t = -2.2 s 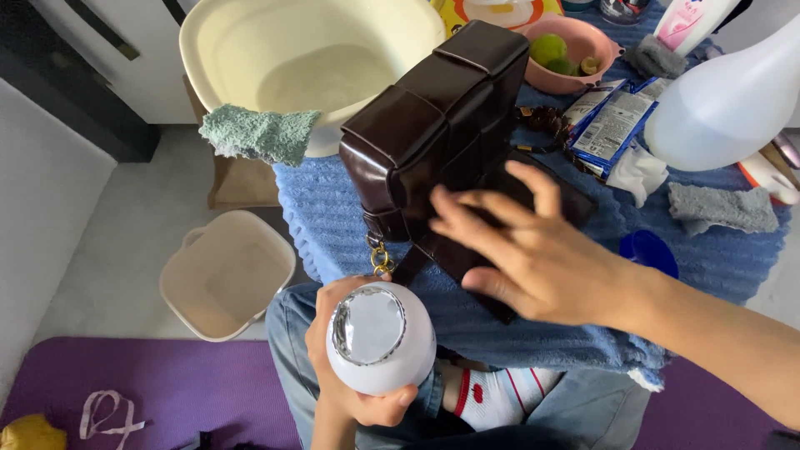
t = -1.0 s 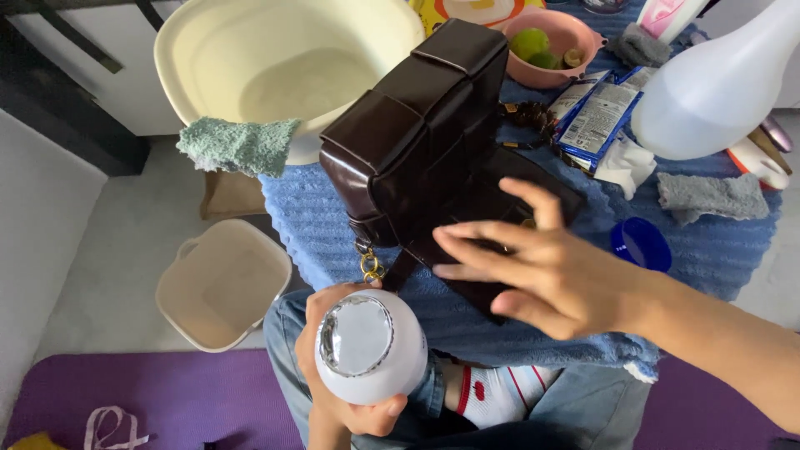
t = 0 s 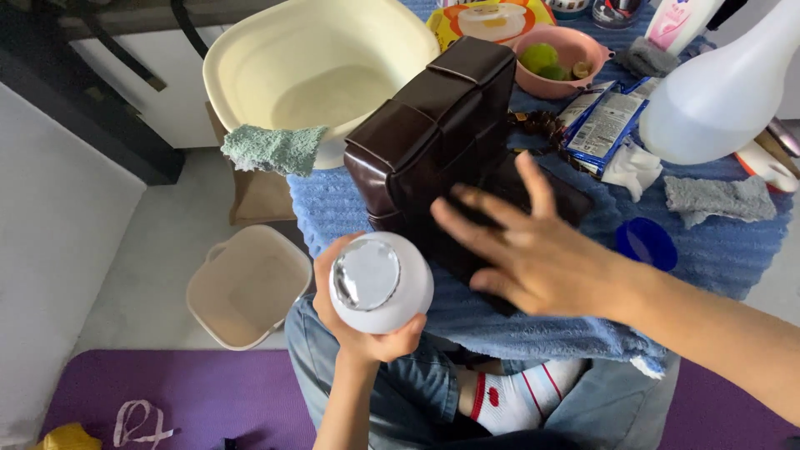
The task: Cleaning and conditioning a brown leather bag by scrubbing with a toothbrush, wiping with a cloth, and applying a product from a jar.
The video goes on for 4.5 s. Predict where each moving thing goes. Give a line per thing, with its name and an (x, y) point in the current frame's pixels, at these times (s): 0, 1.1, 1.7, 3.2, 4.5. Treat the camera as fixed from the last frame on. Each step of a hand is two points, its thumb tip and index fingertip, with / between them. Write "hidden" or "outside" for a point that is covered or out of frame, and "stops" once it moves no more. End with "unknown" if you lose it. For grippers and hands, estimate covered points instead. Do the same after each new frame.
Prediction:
white jar with torn foil seal: (380, 283) (364, 289) stops
left hand: (421, 318)/(359, 237) (407, 322)/(366, 242) (400, 326)/(362, 247) stops
right hand: (476, 280)/(445, 215) (474, 266)/(439, 209) (460, 261)/(424, 195) (482, 287)/(458, 218) (467, 285)/(437, 215)

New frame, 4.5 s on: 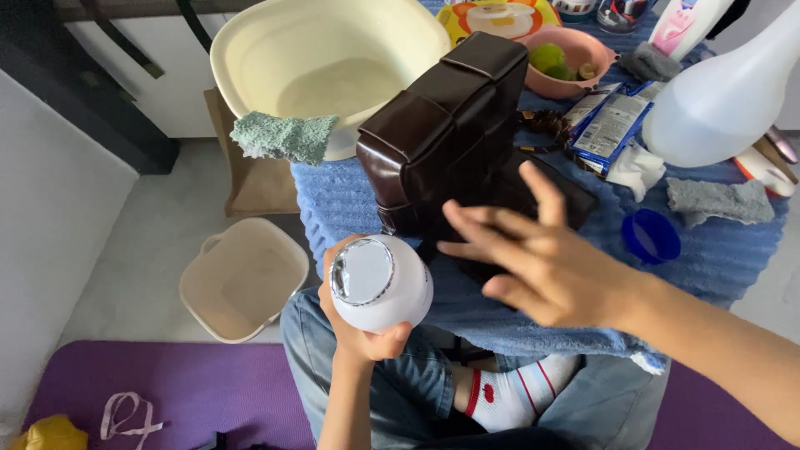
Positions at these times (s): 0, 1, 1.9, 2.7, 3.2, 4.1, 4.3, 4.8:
white jar with torn foil seal: (380, 284) (381, 281) (378, 285) (382, 281) (385, 285) (447, 365) (450, 364) (377, 302)
left hand: (409, 325)/(374, 246) (412, 319)/(376, 239) (387, 333)/(361, 278) (411, 317)/(365, 237) (426, 329)/(367, 243) (452, 411)/(448, 303) (459, 408)/(451, 305) (412, 345)/(363, 251)
right hand: (481, 282)/(452, 212) (531, 256)/(474, 193) (514, 252)/(456, 226) (479, 270)/(451, 195) (522, 252)/(494, 203) (502, 408)/(469, 395) (502, 392)/(467, 385) (546, 316)/(542, 229)

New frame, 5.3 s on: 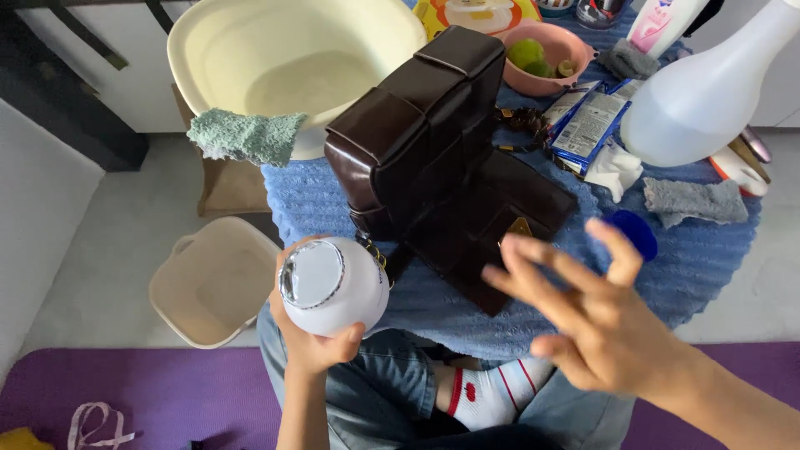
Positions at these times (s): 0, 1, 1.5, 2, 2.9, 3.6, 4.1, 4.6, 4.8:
white jar with torn foil seal: (334, 286) (394, 396) (416, 404) (345, 298) (339, 312) stops
left hand: (361, 326)/(320, 243) (405, 437)/(408, 326) (421, 442)/(435, 343) (366, 347)/(345, 248) (354, 361)/(347, 262) stops
right hand: (532, 344)/(500, 247) (486, 425)/outside (475, 445)/(459, 418) (498, 339)/(489, 239) (521, 303)/(484, 237) (529, 293)/(485, 243) (552, 286)/(509, 238) (503, 317)/(472, 238) (513, 320)/(475, 240)

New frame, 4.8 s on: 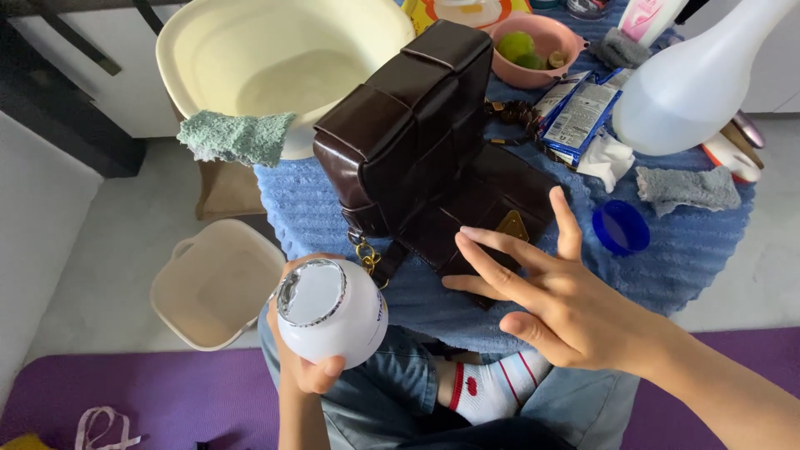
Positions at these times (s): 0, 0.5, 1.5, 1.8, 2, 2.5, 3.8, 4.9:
right hand: (503, 318)/(464, 238) (490, 273)/(499, 180) (500, 296)/(464, 233) (523, 289)/(478, 233) (528, 265)/(485, 228) (530, 292)/(477, 246) (502, 294)/(473, 227) (514, 284)/(493, 208)

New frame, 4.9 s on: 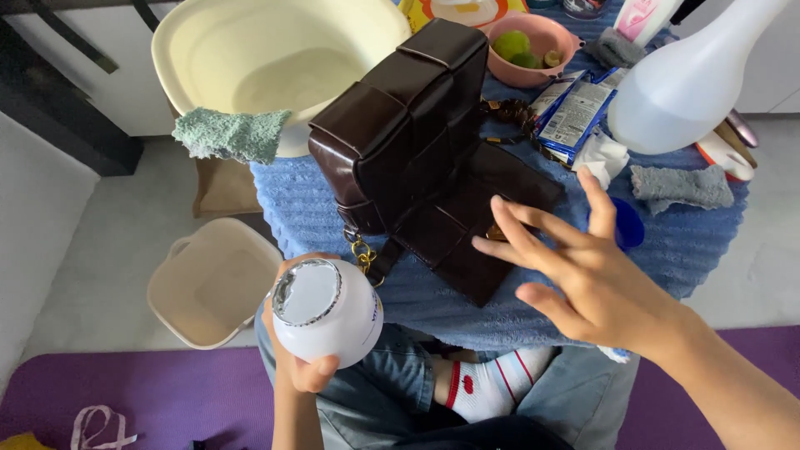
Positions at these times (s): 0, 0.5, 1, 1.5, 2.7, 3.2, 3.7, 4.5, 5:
white jar with torn foil seal: hidden hidden hidden hidden (324, 333) (403, 417) (423, 408) (390, 324) (400, 336)
right hand: (514, 287)/(493, 210) (512, 322)/(464, 245) (495, 273)/(457, 199) (532, 255)/(483, 213) (570, 302)/(525, 274) outside (490, 435)/(440, 420) (481, 224)/(467, 151) (480, 220)/(462, 157)

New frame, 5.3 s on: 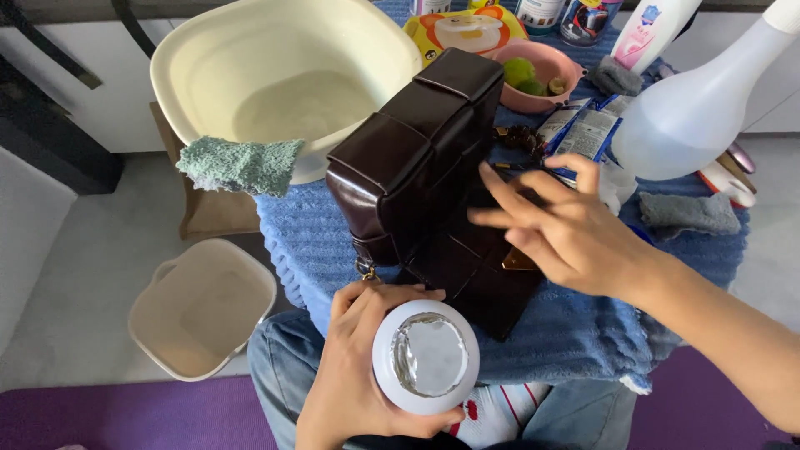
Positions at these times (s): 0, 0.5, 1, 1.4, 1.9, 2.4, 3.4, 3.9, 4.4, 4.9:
right hand: (499, 232)/(474, 177) (501, 241)/(473, 201) (509, 258)/(473, 223) (521, 245)/(495, 233) (497, 251)/(468, 204) (483, 241)/(472, 223) (505, 232)/(470, 210) (516, 233)/(486, 201) (511, 242)/(482, 207) (529, 237)/(486, 229)

